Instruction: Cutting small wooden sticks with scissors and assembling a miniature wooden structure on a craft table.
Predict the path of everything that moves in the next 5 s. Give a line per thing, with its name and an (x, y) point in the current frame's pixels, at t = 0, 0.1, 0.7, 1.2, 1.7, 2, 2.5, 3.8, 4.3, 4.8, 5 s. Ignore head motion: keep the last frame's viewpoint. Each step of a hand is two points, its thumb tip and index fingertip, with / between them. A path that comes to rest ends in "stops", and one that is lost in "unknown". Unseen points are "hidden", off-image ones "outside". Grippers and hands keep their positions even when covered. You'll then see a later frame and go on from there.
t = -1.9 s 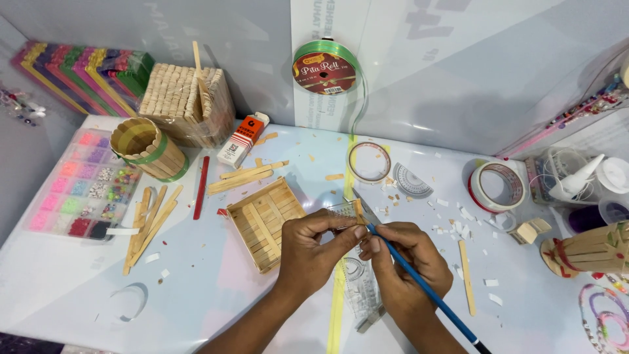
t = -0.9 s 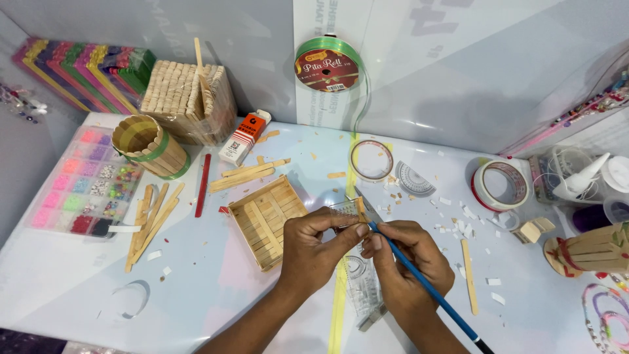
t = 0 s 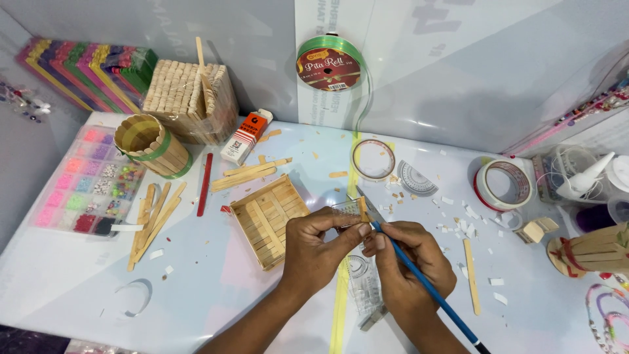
blue pencil: (429, 287) (428, 288) (439, 283) (397, 268) (441, 243) (413, 243) (422, 233) (447, 222) (420, 221) (384, 257) (372, 266)
clear plastic stencil ruler: (361, 265) (360, 266) (359, 262) (359, 262) (349, 250) (349, 265) (362, 252) (85, 82) (77, 73) (86, 76) (86, 76)
wooden craft stick piece: (365, 212) (364, 212) (364, 220) (368, 214) (417, 187) (379, 182) (357, 170) (374, 146) (336, 159) (318, 170) (343, 207)
left hand: (367, 228)/(366, 222) (367, 227)/(367, 221) (365, 225)/(363, 220) (369, 222)/(366, 218) (368, 234)/(359, 187) (367, 238)/(362, 192) (369, 283)/(354, 270) (102, 100)/(101, 96) (119, 116)/(58, 86) (322, 169)/(331, 167) (342, 216)/(341, 223)
right hand: (376, 236)/(382, 229) (375, 236)/(381, 228) (408, 234)/(411, 218) (373, 231)/(382, 213) (416, 203)/(430, 191) (389, 195)/(399, 182) (373, 183)/(380, 171) (391, 163)/(401, 146) (352, 176)/(358, 159) (353, 212)/(342, 202) (378, 236)/(353, 229)

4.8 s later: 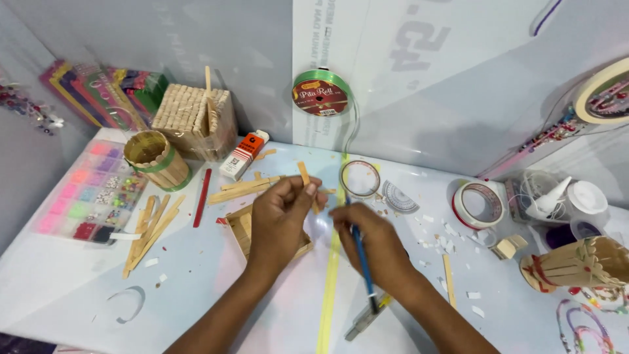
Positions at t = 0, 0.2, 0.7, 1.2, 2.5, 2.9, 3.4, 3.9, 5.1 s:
blue pencil: (362, 256) (363, 270) (420, 238) (415, 218) stops
black-handled scissors: (367, 245) (367, 245) (367, 245) (374, 240) (366, 232) (353, 242) stops
wooden craft stick piece: (309, 186) (331, 221) (308, 215) (333, 201) (327, 199) (336, 209) (341, 214) stops
left hand: (312, 185)/(320, 184) (329, 229)/(329, 236) (307, 223)/(306, 231) (325, 208)/(337, 207) (324, 205)/(325, 202) (332, 215)/(333, 214) (336, 220)/(337, 221) stops
right hand: (340, 225)/(330, 216) (364, 251)/(340, 243) (416, 218)/(401, 202) (387, 270)/(382, 247) (370, 270)/(358, 240) (353, 269)/(343, 245) (352, 268)/(341, 241) (351, 265)/(340, 241) (350, 270)/(340, 245)

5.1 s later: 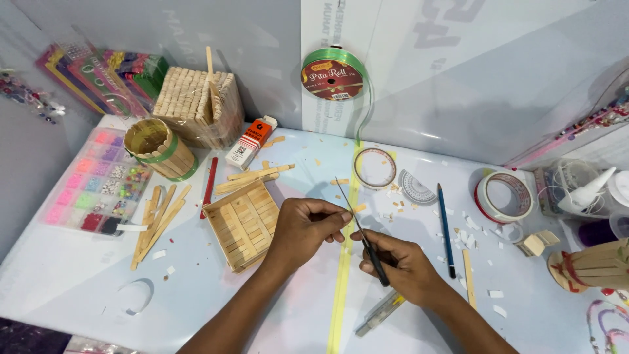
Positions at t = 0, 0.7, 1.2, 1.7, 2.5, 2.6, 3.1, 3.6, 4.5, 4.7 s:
black-handled scissors: (362, 234) (365, 233) (364, 238) (362, 236) (399, 217) (399, 215) (396, 215) (391, 210) stops
wooden craft stick piece: (354, 210) (351, 209) hidden hidden hidden hidden hidden hidden (383, 233) (383, 233)
tiny wooden stick offcut: hidden hidden hidden hidden (357, 200) (356, 199) (362, 204) (386, 234) (388, 221) (386, 221)
left hand: (350, 216)/(351, 218) (335, 199)/(322, 178) (353, 209)/(354, 213) (352, 207)/(352, 214) (354, 198)/(357, 204) (354, 200)/(357, 201) (362, 209)/(364, 206) (382, 240)/(389, 216) (349, 236)/(375, 203) (350, 235)/(373, 199)
right hand: (362, 265)/(352, 238) (362, 260)/(355, 235) (360, 262)/(352, 233) (359, 259)/(351, 230) (410, 244)/(410, 219) (407, 244)/(408, 218) (404, 228)/(399, 217) (390, 234)/(385, 236) (392, 230)/(386, 222) (391, 231)/(385, 223)

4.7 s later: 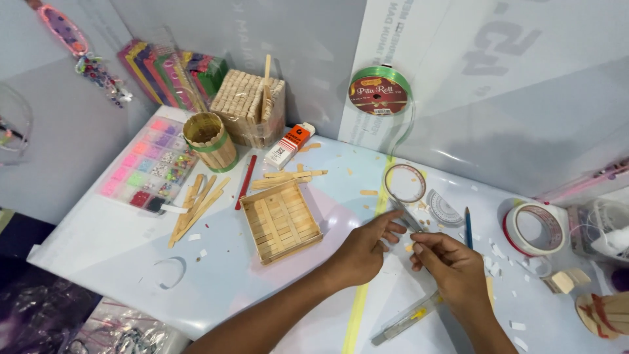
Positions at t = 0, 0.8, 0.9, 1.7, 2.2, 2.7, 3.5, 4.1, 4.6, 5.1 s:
wooden craft stick piece: (408, 248) (400, 235) (401, 234) (405, 239) (406, 235) (411, 241) (412, 244) (412, 244) (413, 247) (411, 253)
left hand: (376, 245)/(402, 213) (399, 242)/(406, 234) (399, 243)/(406, 232) (406, 248)/(407, 250) (399, 247)/(408, 238) (405, 249)/(409, 243) (406, 251)/(414, 242) (405, 252)/(414, 242) (406, 253)/(416, 246) (412, 257)/(417, 239)
right hand: (416, 247)/(411, 238) (422, 248)/(418, 239) (423, 247)/(418, 239) (418, 251)/(417, 236) (428, 246)/(424, 234) (425, 249)/(423, 236) (423, 246)/(421, 237) (422, 249)/(422, 238) (420, 252)/(420, 243) (415, 259)/(413, 253)

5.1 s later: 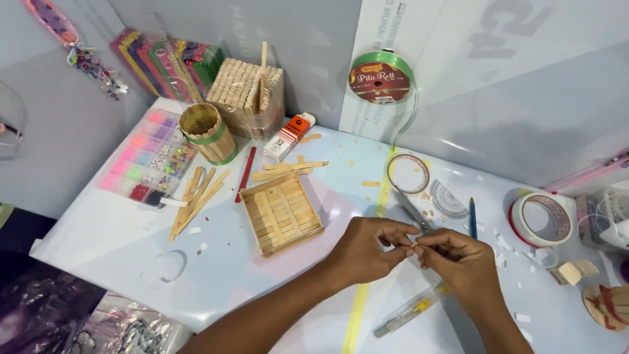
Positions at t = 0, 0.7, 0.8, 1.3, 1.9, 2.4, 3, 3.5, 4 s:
wooden craft stick piece: (414, 246) (405, 243) (406, 243) (410, 246) (415, 252) (414, 241) (416, 245) (413, 249) (421, 260)
left hand: (415, 250)/(419, 232) (410, 235)/(411, 209) (411, 236)/(410, 211) (414, 241)/(413, 224) (410, 237)/(412, 240) (411, 232)/(415, 230) (414, 239)/(421, 234) (407, 234)/(413, 234) (414, 253)/(422, 244)
right hand: (418, 252)/(416, 246) (411, 244)/(406, 240) (413, 242)/(408, 241) (416, 244)/(412, 245) (416, 247)/(417, 253) (420, 248)/(415, 245) (420, 250)/(415, 251) (423, 258)/(419, 259) (428, 264)/(423, 266)

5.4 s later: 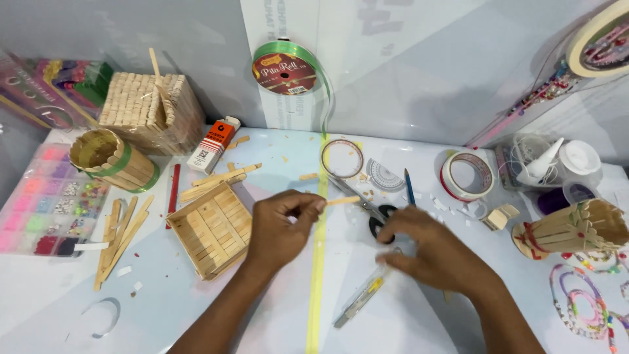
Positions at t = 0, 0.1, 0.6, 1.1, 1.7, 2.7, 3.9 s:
black-handled scissors: (365, 205) (365, 205) (365, 205) (359, 214) (343, 231) (335, 224) (333, 233)
wooden craft stick piece: (340, 202) (327, 189) (320, 182) (317, 181) (313, 179) (338, 197) (337, 206)
clear and yellow utility knife: (366, 293) (368, 292) (380, 258) (375, 263) stops
left hand: (321, 202)/(325, 204) (308, 192)/(311, 193) (299, 187)/(305, 191) (298, 185)/(305, 188) (297, 183)/(302, 188) (318, 202)/(326, 201) (320, 206)/(323, 211)
right hand: (378, 261)/(380, 246) (378, 289)/(371, 266) (381, 238)/(391, 232) (376, 238)/(376, 216) (354, 255)/(344, 236) (340, 245)/(334, 231) (330, 249)/(327, 245)

